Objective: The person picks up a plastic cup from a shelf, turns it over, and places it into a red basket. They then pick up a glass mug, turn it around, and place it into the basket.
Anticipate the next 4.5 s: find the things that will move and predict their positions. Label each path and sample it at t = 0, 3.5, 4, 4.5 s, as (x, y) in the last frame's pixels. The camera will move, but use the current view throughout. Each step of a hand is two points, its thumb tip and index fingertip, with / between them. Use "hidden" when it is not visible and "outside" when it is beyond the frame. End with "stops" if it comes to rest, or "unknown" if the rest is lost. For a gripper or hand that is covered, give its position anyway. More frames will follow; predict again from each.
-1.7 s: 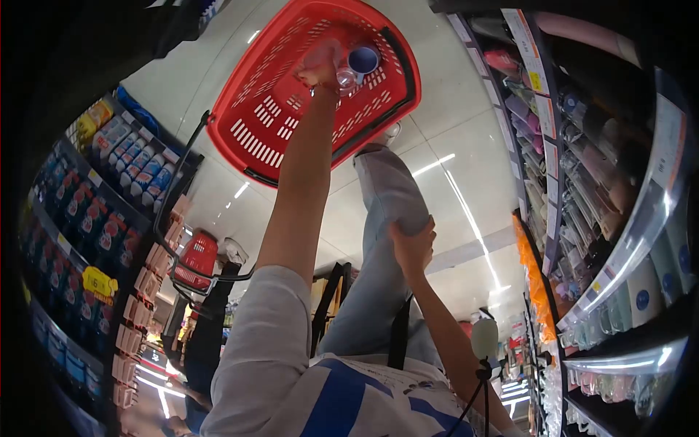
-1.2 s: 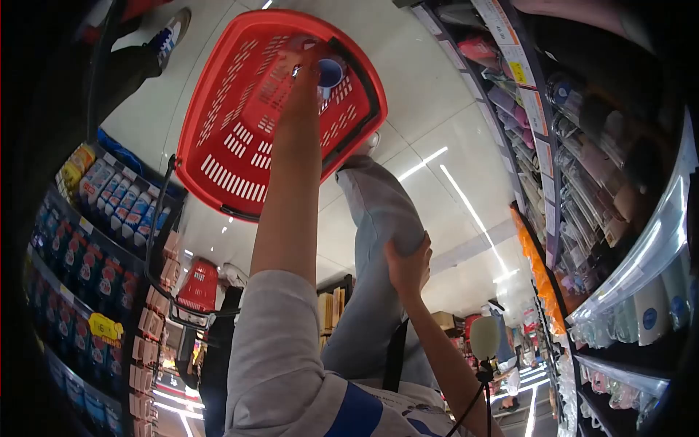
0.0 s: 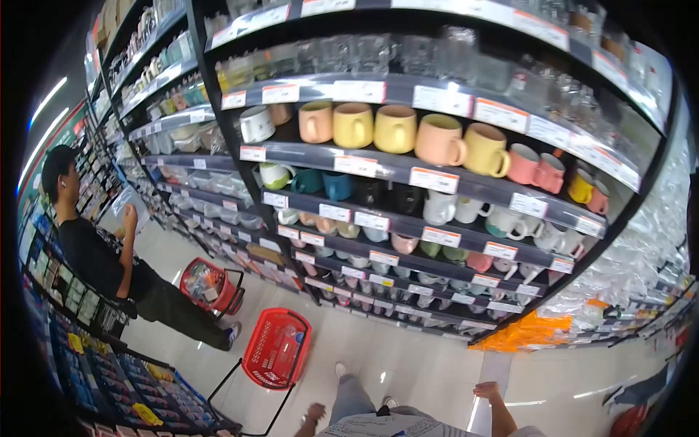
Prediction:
right hand: (481, 382)/(474, 385) (374, 54)/(386, 49) unknown

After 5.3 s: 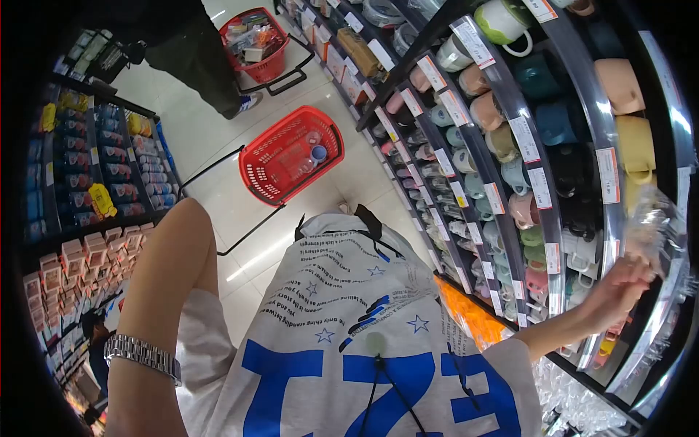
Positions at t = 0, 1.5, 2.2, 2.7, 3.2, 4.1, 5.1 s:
clear glass mug with handle: (653, 227) (491, 306) (481, 380) (459, 412) (466, 431) (498, 418) (483, 326)
right hand: (641, 286)/(638, 276) (506, 334)/(493, 340) (485, 398)/(470, 402) (463, 426)/(449, 428) outside outside outside

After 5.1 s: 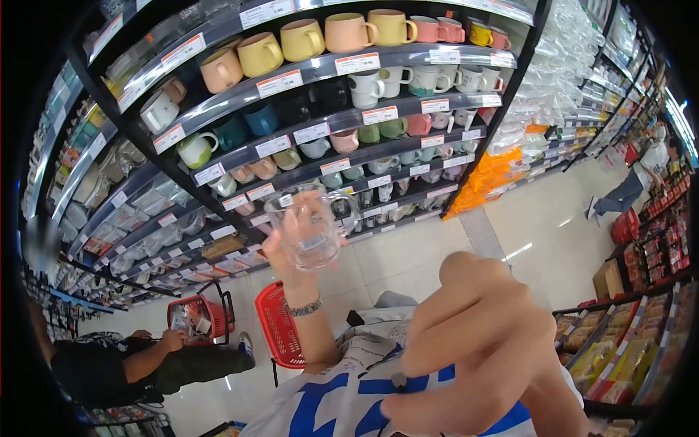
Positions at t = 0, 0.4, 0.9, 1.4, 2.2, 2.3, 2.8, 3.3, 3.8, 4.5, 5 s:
clear glass mug with handle: (307, 227) (357, 214) (455, 213) (464, 222) (481, 217) (480, 217) (470, 224) (470, 227) (469, 230) (473, 231) (464, 237)
left hand: (269, 230)/(311, 192) (323, 219)/(366, 178) (415, 198)/(456, 175) (454, 212)/(457, 188) (454, 198)/(475, 195) (452, 198)/(474, 196) (448, 207)/(467, 203) (442, 210)/(466, 205) (442, 214)/(466, 208) (445, 213)/(470, 209) (439, 221)/(461, 213)
right hand: (431, 395)/(403, 386) (444, 194)/(439, 165) (503, 186)/(503, 179) (500, 178)/(499, 175) (510, 182)/(516, 169) (507, 184)/(513, 170) (493, 192)/(497, 192) (493, 193)/(498, 195) (495, 196)/(499, 198) (499, 199)/(502, 201) (492, 200)/(495, 204)

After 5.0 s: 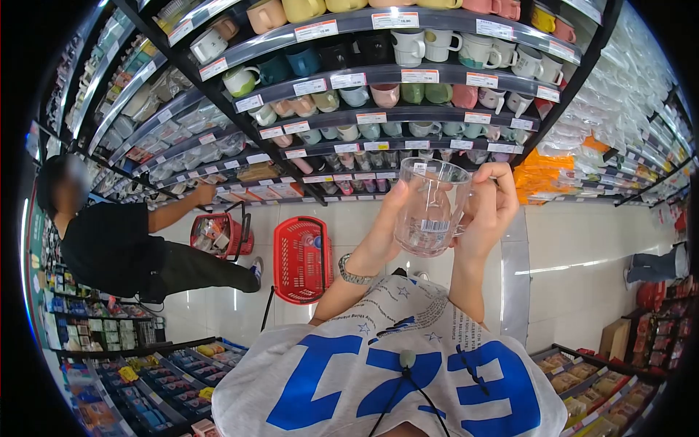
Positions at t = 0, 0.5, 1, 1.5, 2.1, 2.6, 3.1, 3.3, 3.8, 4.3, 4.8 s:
clear glass mug with handle: (430, 206) (402, 204) (349, 186) (276, 189) (303, 165) (479, 149) (519, 141) (522, 113) (458, 96) (430, 96) (437, 102)
left hand: (396, 177)/(443, 182) (359, 190)/(422, 178) (311, 179)/(371, 165) (244, 186)/(298, 170) (273, 161)/(326, 149) (463, 131)/(489, 144) (511, 122)/(522, 133) (506, 93)/(524, 105) (417, 70)/(467, 78) (409, 84)/(401, 79) (477, 227)/(477, 215)
right hand: (478, 176)/(479, 182) (577, 411)/(595, 394) outside (270, 375)/outside (310, 304)/(290, 313) (660, 246)/(647, 255) (674, 236)/(677, 236) (666, 216)/(673, 205) (528, 86)/(501, 92) (470, 83)/(452, 92) (470, 89)/(461, 100)

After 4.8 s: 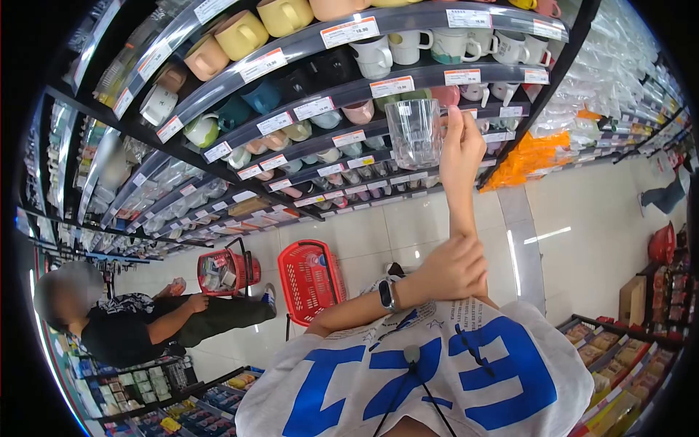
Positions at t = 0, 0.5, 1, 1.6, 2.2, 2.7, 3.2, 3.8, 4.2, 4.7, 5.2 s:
clear glass mug with handle: (416, 133) (445, 130) (450, 127) (450, 123) (441, 136) (443, 153) (442, 161) (443, 161) (438, 160) (433, 151) (417, 128)
left hand: (478, 267)/(477, 256) (472, 268)/(483, 254) (482, 258)/(495, 241) (486, 227)/(490, 212) (480, 230)/(487, 211) (482, 252)/(489, 236) (485, 250)/(491, 241) (481, 249)/(495, 239) (478, 248)/(491, 238) (465, 266)/(472, 259) (393, 100)/(407, 90)
right hand: (454, 111)/(445, 124) (480, 114)/(472, 127) (487, 110)/(478, 126) (486, 107)/(479, 125) (471, 115)/(474, 131) (473, 124)/(478, 142) (475, 129)/(477, 147) (474, 129)/(476, 144) (467, 128)/(471, 145) (471, 119)/(470, 135) (460, 97)/(447, 119)

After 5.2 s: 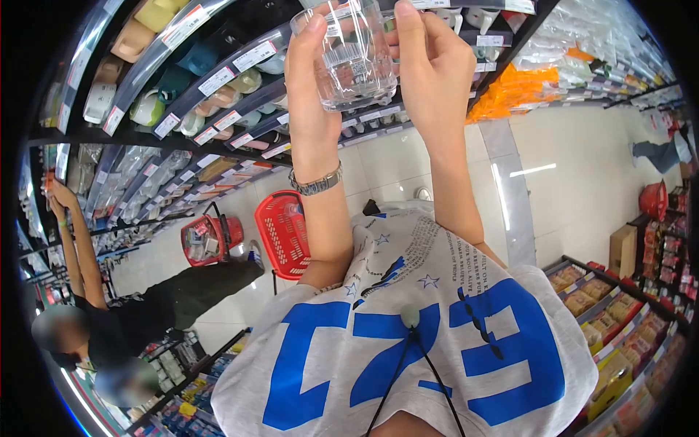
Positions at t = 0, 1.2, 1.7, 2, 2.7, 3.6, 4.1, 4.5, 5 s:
clear glass mug with handle: (349, 55) (224, 103) (266, 80) (282, 95) (322, 85) (244, 108) (181, 173) (166, 197) (147, 231)
left hand: (306, 25)/(336, 11) (184, 108)/(195, 78) (219, 63)/(242, 37) (224, 86)/(261, 50) (281, 74)/(272, 47) (271, 151)/(207, 87) (203, 201)/(152, 154) (188, 222)/(143, 180) (165, 251)/(123, 223)
right hand: (405, 7)/(392, 39) (236, 70)/(265, 56) (310, 32)/(310, 53) (324, 49)/(327, 75) (361, 49)/(373, 38) (272, 151)/(242, 67) (205, 200)/(168, 136) (193, 215)/(147, 173) (174, 249)/(135, 207)

